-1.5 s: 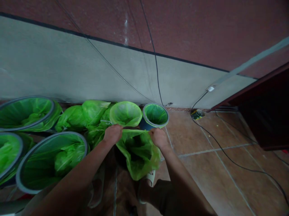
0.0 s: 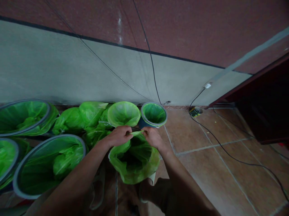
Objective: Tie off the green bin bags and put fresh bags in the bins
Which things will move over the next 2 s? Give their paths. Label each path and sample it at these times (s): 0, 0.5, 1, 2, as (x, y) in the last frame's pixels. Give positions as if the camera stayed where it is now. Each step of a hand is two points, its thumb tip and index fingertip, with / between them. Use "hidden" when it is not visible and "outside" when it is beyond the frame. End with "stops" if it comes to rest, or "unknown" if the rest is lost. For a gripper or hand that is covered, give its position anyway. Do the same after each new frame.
left hand: (133, 136)/(133, 136) (131, 136)/(140, 132) stops
right hand: (143, 133)/(140, 134) (139, 134)/(141, 139) (138, 133)/(137, 136) (137, 132)/(134, 134)

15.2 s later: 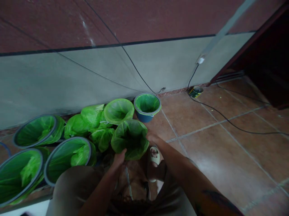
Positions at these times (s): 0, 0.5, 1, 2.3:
left hand: (126, 149)/(125, 150) (121, 149)/(121, 150) (110, 130)/(107, 130) (123, 129)/(117, 124)

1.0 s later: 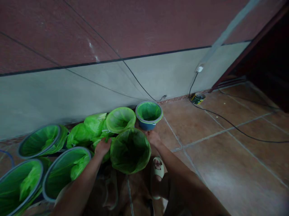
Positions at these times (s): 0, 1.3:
left hand: (111, 139)/(108, 140) (124, 139)/(119, 133)
right hand: (146, 133)/(147, 136) (150, 142)/(149, 143)

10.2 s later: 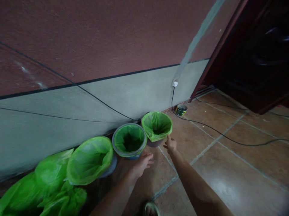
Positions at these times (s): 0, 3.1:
right hand: (167, 136)/(167, 139) (125, 215)/(128, 209)

